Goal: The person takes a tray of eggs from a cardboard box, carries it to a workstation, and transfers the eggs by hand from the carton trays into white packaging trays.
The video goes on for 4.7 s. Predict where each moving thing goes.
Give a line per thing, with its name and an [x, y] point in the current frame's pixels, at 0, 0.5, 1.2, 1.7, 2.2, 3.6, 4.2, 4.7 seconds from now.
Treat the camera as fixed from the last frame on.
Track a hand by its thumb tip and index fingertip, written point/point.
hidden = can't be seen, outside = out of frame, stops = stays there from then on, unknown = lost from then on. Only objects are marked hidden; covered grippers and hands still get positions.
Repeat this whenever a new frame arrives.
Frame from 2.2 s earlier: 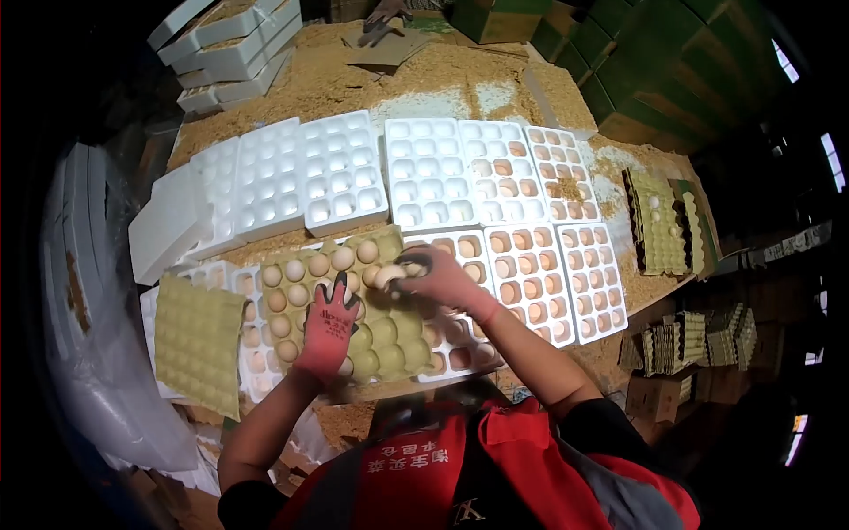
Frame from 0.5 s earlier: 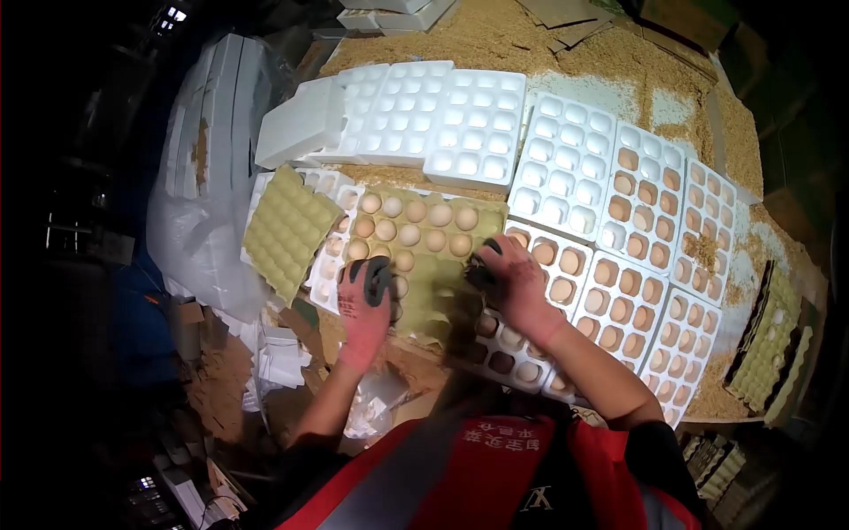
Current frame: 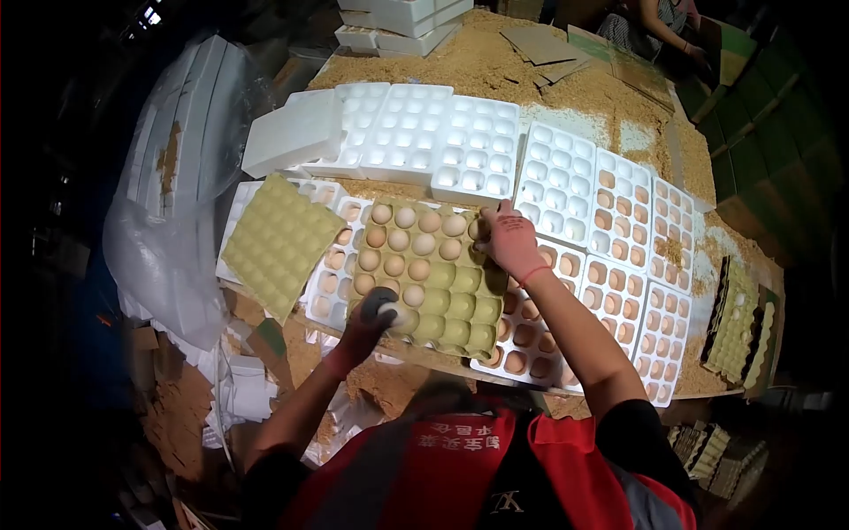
handful of eggs: [391, 315] [384, 287] [507, 233] [565, 194] hidden hidden hidden hidden
handful of eggs: [448, 232] [466, 231] [573, 231] [575, 217] [575, 217] hidden hidden hidden
handful of eggs: hidden hidden hidden hidden [479, 242] [538, 191] [528, 213] [528, 213]
handful of eggs: hidden hidden hidden hidden [434, 242] [382, 282] [543, 149] hidden
left hand: [401, 321]/[399, 305] [393, 293]/[398, 261] [516, 243]/[516, 225] [573, 195]/[577, 175] [459, 246]/[462, 227] [389, 288]/[384, 275] [543, 155]/[534, 142] [569, 135]/[566, 117]
right hand: [484, 238]/[489, 216] [457, 252]/[460, 226] [580, 234]/[583, 216] [598, 220]/[603, 203] [511, 235]/[508, 212] [528, 191]/[541, 176] [551, 190]/[553, 170] [565, 212]/[570, 194]

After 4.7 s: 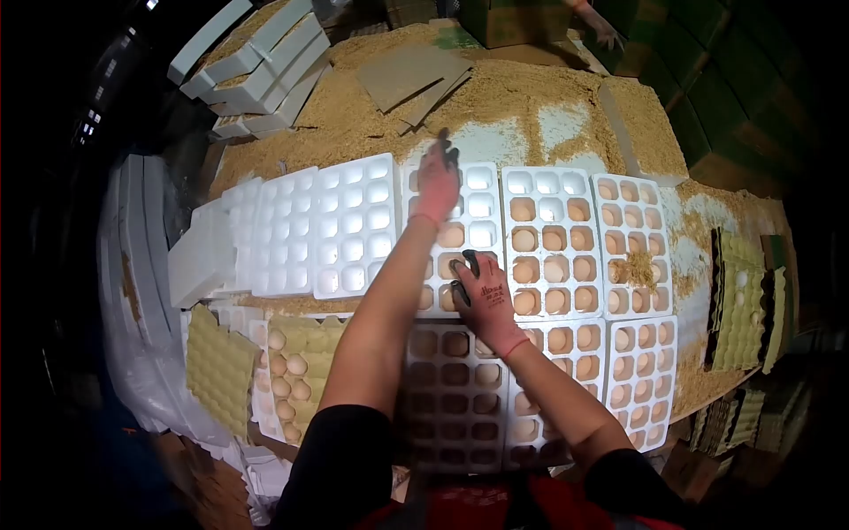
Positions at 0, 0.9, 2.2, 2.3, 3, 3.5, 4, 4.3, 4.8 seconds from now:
handful of eggs: hidden [274, 335] [477, 232] [485, 211] hidden hidden hidden hidden hidden
handful of eggs: hidden [285, 399] [253, 403] [271, 382] [452, 188] [550, 179] hidden hidden hidden
egg: hidden hidden hidden hidden hidden hidden [259, 396] [262, 397] [548, 185]
left hand: [454, 171]/[446, 147] [292, 405]/[292, 389] [245, 389]/[265, 388] [244, 353]/[279, 366] [464, 177]/[463, 164] [563, 186]/[568, 158] [284, 400]/[276, 380] [270, 402]/[263, 390] [302, 390]/[300, 376]
right hand: [459, 289]/[459, 266] [266, 352]/[266, 329] [458, 252]/[473, 231] [468, 235]/[477, 210] [490, 250]/[482, 229] [475, 256]/[467, 235] [426, 280]/[421, 258] [286, 405]/[267, 378] [543, 200]/[549, 180]

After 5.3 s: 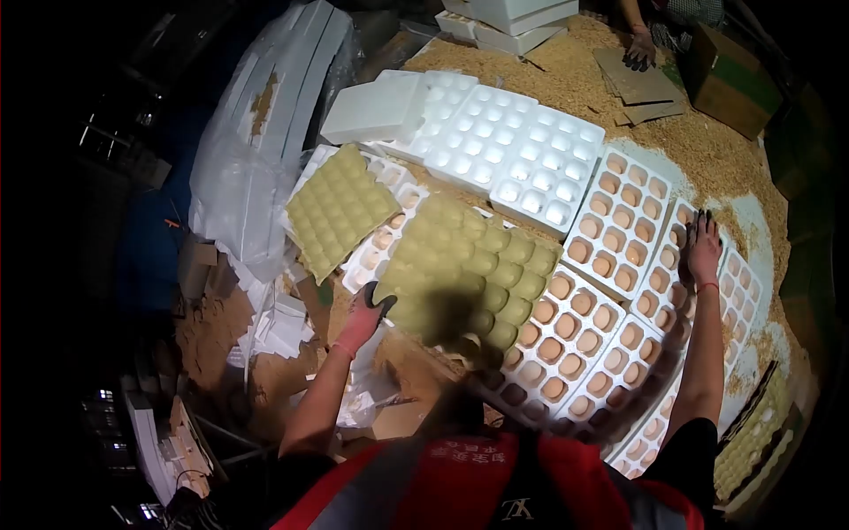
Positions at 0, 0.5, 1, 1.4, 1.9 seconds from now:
green pulp egg tray: [462, 276] [342, 213] [364, 202] [399, 127] [764, 441]
green pulp egg tray: [340, 211] [340, 211] [344, 200] [352, 121] [764, 475]
left hand: [386, 298]/[381, 286] [264, 197]/[270, 190] [336, 147]/[337, 146] [400, 188]/[411, 177] [726, 463]/[732, 455]
right hand: [693, 234]/[703, 217] [602, 305]/[615, 288] [565, 382]/[590, 366] [590, 483]/[615, 472] outside

